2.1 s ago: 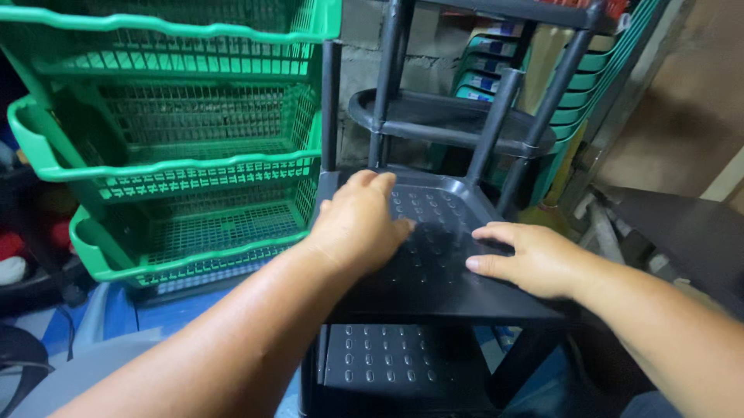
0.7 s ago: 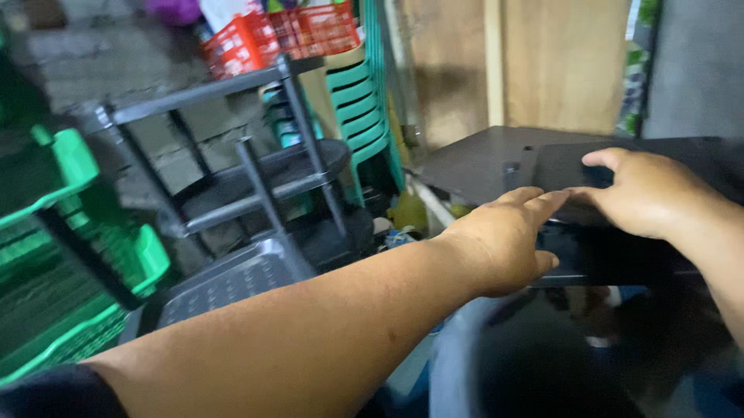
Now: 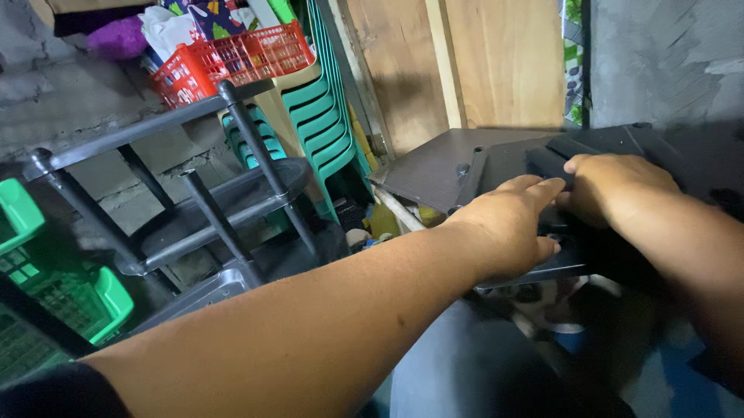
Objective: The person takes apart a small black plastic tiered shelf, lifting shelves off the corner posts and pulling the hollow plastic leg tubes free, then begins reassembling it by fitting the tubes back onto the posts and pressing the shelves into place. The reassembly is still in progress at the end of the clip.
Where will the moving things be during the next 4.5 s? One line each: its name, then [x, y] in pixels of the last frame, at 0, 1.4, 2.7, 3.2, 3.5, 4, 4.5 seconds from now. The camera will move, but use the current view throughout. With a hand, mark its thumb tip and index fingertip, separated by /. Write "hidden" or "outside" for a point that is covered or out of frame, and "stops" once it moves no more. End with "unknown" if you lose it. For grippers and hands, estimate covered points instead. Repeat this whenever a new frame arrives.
black hollow plastic leg tube: [564, 172] [247, 225] [254, 244] stops
left hand: [550, 250]/[557, 180] [269, 223]/[256, 202] [273, 241]/[255, 222] [265, 216]/[229, 192] [256, 218]/[233, 194] [266, 216]/[232, 193] [263, 218]/[233, 195]
right hand: [561, 199]/[581, 171] [261, 163]/[275, 166] [262, 306]/[258, 262] [269, 312]/[272, 283] [266, 313]/[271, 285] [272, 317]/[275, 289] [255, 314]/[243, 285]

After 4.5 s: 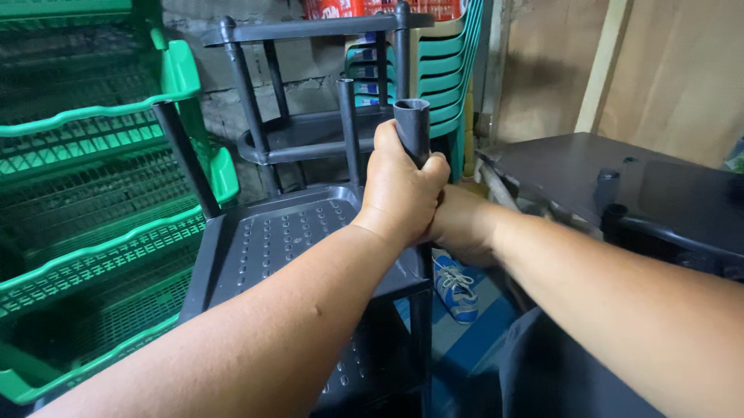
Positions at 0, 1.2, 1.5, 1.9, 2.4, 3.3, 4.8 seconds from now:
black plastic tiered shelf with dimpled trays: [296, 250] [296, 270] [292, 269] stops
left hand: [441, 158]/[411, 128] [427, 304]/[391, 214] [426, 303]/[381, 211] [425, 302]/[388, 215] [426, 303]/[390, 225] [424, 301]/[396, 225] [427, 300]/[386, 215]
right hand: [400, 247]/[386, 217] [395, 228]/[399, 208] [398, 227]/[401, 208] [395, 226]/[398, 207] [395, 224]/[400, 208] [391, 226]/[397, 210] [387, 183]/[395, 169]

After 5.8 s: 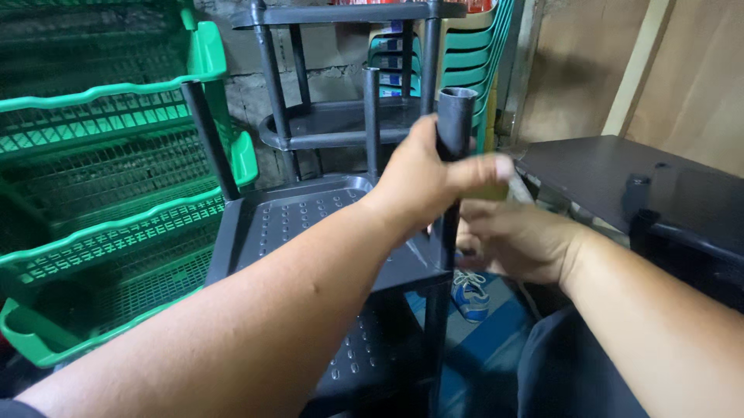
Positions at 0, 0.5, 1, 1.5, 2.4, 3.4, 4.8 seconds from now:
black plastic tiered shelf with dimpled trays: [320, 232] [315, 228] [313, 228] [311, 233] [307, 231] [313, 228] [316, 250]
left hand: [497, 165]/[465, 130] [481, 132]/[453, 112] [487, 139]/[456, 113] [481, 138]/[450, 112] [479, 136]/[451, 112] [478, 90]/[457, 89] [476, 148]/[451, 147]
right hand: [458, 223]/[448, 222] [427, 300]/[424, 261] [430, 303]/[437, 280] [428, 305]/[439, 282] [427, 302]/[438, 275] [429, 305]/[428, 270] [418, 312]/[409, 282]

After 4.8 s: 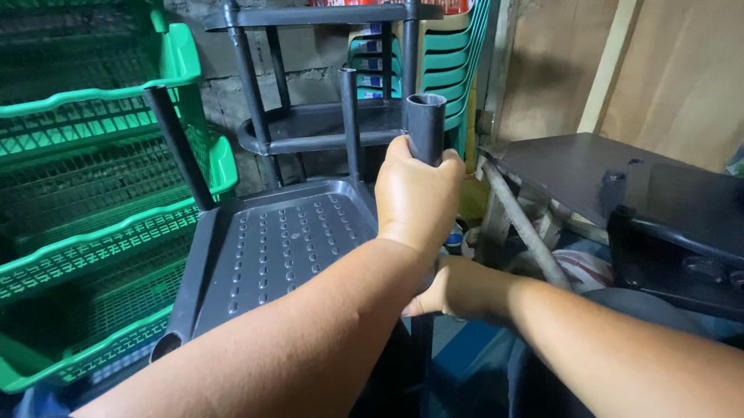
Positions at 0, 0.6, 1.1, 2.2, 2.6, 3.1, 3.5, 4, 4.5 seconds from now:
black plastic tiered shelf with dimpled trays: [296, 258] [296, 255] [299, 253] [291, 246] [285, 266] [286, 255] [292, 278] [302, 275] [355, 260]
black hollow plastic leg tube: [425, 188] [427, 185] [430, 186] [425, 186] [426, 187] [427, 186] [492, 180] stops
left hand: [452, 152]/[428, 152] [455, 160]/[438, 149] [456, 164]/[439, 152] [466, 168]/[449, 157] [452, 160]/[432, 152] [467, 170]/[442, 154] [273, 189]/[243, 199] [258, 245]/[209, 237] [315, 226]/[275, 209]
right hand: [401, 317]/[393, 286] [412, 320]/[407, 297] [413, 318]/[405, 297] [420, 317]/[416, 302] [416, 312]/[414, 304] [420, 315]/[420, 307] [425, 239]/[424, 244] [422, 234]/[418, 243] [473, 223]/[467, 231]

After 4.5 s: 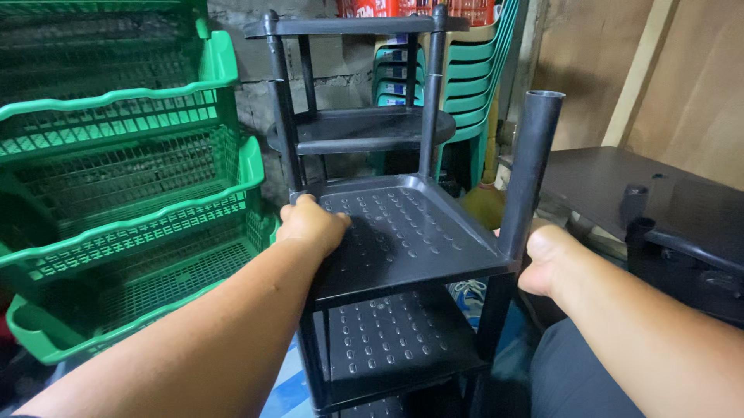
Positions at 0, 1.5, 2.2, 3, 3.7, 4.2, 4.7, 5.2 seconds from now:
black plastic tiered shelf with dimpled trays: [395, 250] [414, 245] [414, 245] [414, 245] [414, 245] [414, 245] [382, 241] [381, 242]
black hollow plastic leg tube: hidden outside outside [692, 87] [441, 121] [410, 144] [306, 164] [273, 190]
left hand: [348, 220]/[310, 204] [731, 295]/outside outside [671, 155]/[690, 99] [452, 84]/[416, 88] [441, 136]/[402, 109] [333, 104]/[317, 105] [298, 134]/[283, 133]
right hand: [500, 225]/[494, 232] outside outside [729, 146]/outside [499, 205]/[492, 142] [420, 246]/[413, 197] [365, 289]/[363, 233] [358, 310]/[351, 260]

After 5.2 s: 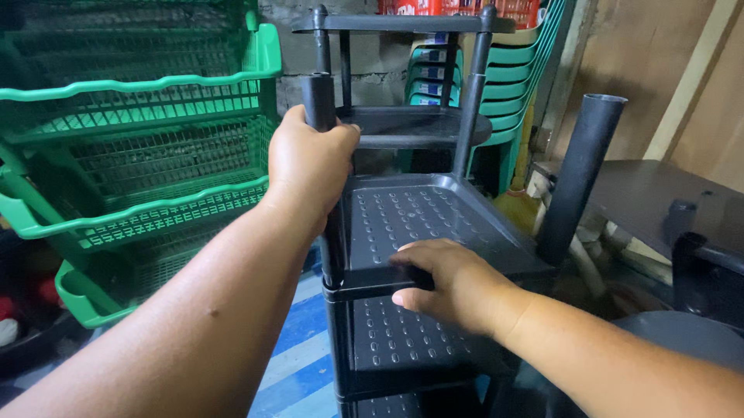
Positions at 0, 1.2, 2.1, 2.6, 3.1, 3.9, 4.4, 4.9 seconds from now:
black hollow plastic leg tube: [328, 180] [337, 195] [340, 197] [332, 199] stops
left hand: [357, 128]/[342, 126] [362, 156]/[346, 144] [368, 167]/[351, 158] [360, 172]/[349, 179] [359, 195]/[346, 192] [359, 193]/[349, 187] [359, 185]/[351, 181] [360, 199]/[346, 195]
right hand: [400, 301]/[392, 253] [405, 306]/[392, 258] [403, 314]/[390, 262] [393, 301]/[385, 246] [384, 296]/[383, 244] [399, 303]/[383, 246] stops

